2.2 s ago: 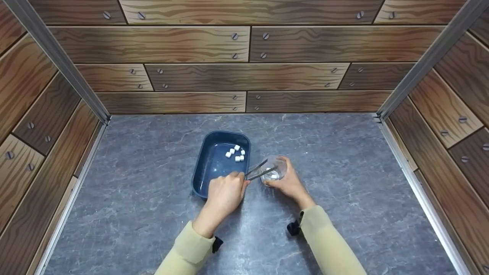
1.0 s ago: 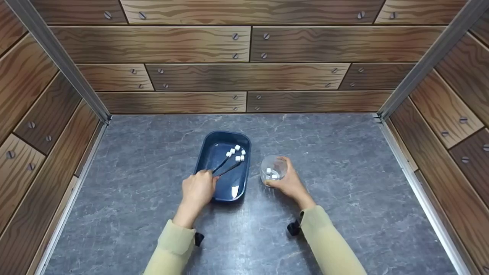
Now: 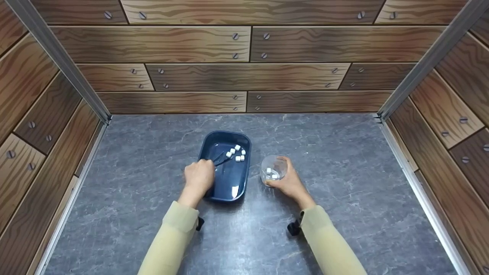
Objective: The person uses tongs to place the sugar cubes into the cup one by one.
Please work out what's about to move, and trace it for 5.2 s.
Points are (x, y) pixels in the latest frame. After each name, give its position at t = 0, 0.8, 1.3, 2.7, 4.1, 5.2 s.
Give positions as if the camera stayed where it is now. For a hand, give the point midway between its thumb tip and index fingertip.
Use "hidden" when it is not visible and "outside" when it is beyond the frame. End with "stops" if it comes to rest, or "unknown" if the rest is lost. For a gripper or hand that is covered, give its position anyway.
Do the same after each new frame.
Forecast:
dark metal tongs: (219, 161) (220, 161) (220, 161) (225, 160) (247, 168) (225, 170)
white sugar cube: (228, 154) (228, 154) (229, 154) (238, 148) hidden hidden
left hand: (220, 171) (222, 172) (220, 172) (225, 172) (244, 180) (226, 181)

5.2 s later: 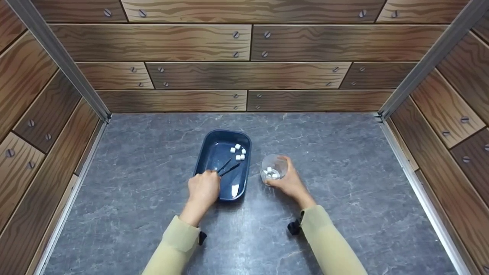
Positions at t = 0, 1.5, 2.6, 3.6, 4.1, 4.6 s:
dark metal tongs: (225, 169) (230, 163) (229, 165) (236, 162) (256, 169) (249, 167)
white sugar cube: (238, 157) (238, 157) (237, 159) (249, 151) (270, 160) hidden
left hand: (226, 181) (228, 175) (228, 177) (237, 174) (252, 182) (246, 179)

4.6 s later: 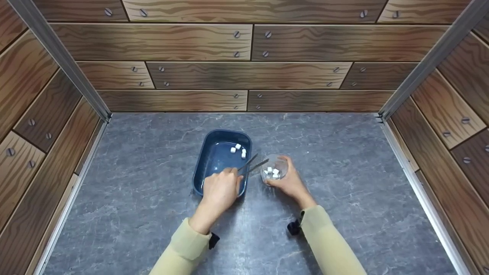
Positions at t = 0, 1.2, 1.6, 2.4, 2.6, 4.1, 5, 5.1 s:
dark metal tongs: (249, 167) (222, 165) (222, 162) (225, 158) (225, 158) (232, 160) (250, 172) (251, 172)
white sugar cube: (233, 150) (233, 150) (233, 150) (234, 150) (233, 151) (247, 148) (266, 163) hidden
left hand: (246, 179) (222, 178) (222, 173) (226, 169) (225, 169) (231, 174) (245, 185) (246, 185)

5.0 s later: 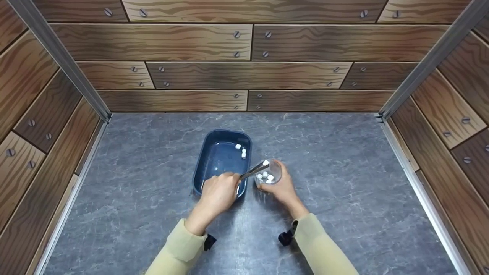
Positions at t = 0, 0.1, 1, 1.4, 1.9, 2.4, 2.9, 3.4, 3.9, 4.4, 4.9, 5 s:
dark metal tongs: (251, 172) (251, 172) (228, 163) (226, 164) (228, 164) (231, 165) (234, 163) (235, 162) (234, 162) (231, 162) (224, 157) (224, 158)
white sugar cube: (244, 156) (244, 156) (244, 156) (244, 156) (244, 156) (244, 156) (244, 156) (244, 156) (241, 154) (240, 154) (234, 147) (234, 146)
left hand: (245, 185) (246, 185) (228, 177) (225, 178) (228, 178) (232, 178) (232, 177) (233, 176) (233, 175) (230, 174) (223, 170) (223, 170)

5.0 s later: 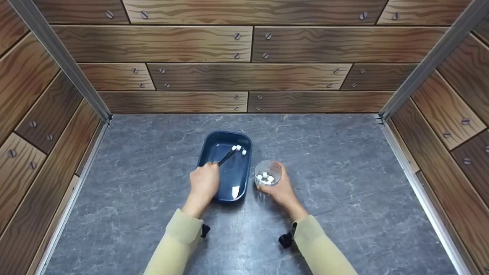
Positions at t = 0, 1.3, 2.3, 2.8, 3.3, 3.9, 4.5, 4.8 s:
dark metal tongs: (225, 159) (251, 173) (225, 157) (224, 154) (225, 150) (228, 151) stops
left hand: (223, 171) (244, 184) (225, 169) (224, 165) (225, 161) stops

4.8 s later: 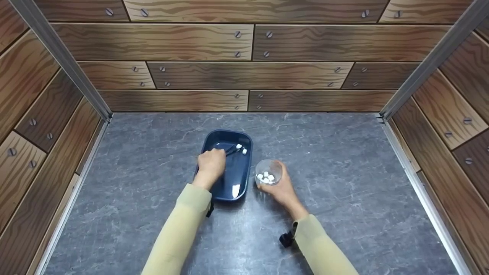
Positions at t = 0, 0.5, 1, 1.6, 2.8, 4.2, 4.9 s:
dark metal tongs: (230, 150) (229, 151) (229, 151) (223, 152) (226, 155) (243, 167) (227, 158)
left hand: (229, 161) (229, 160) (229, 160) (222, 162) (225, 169) (240, 179) (227, 171)

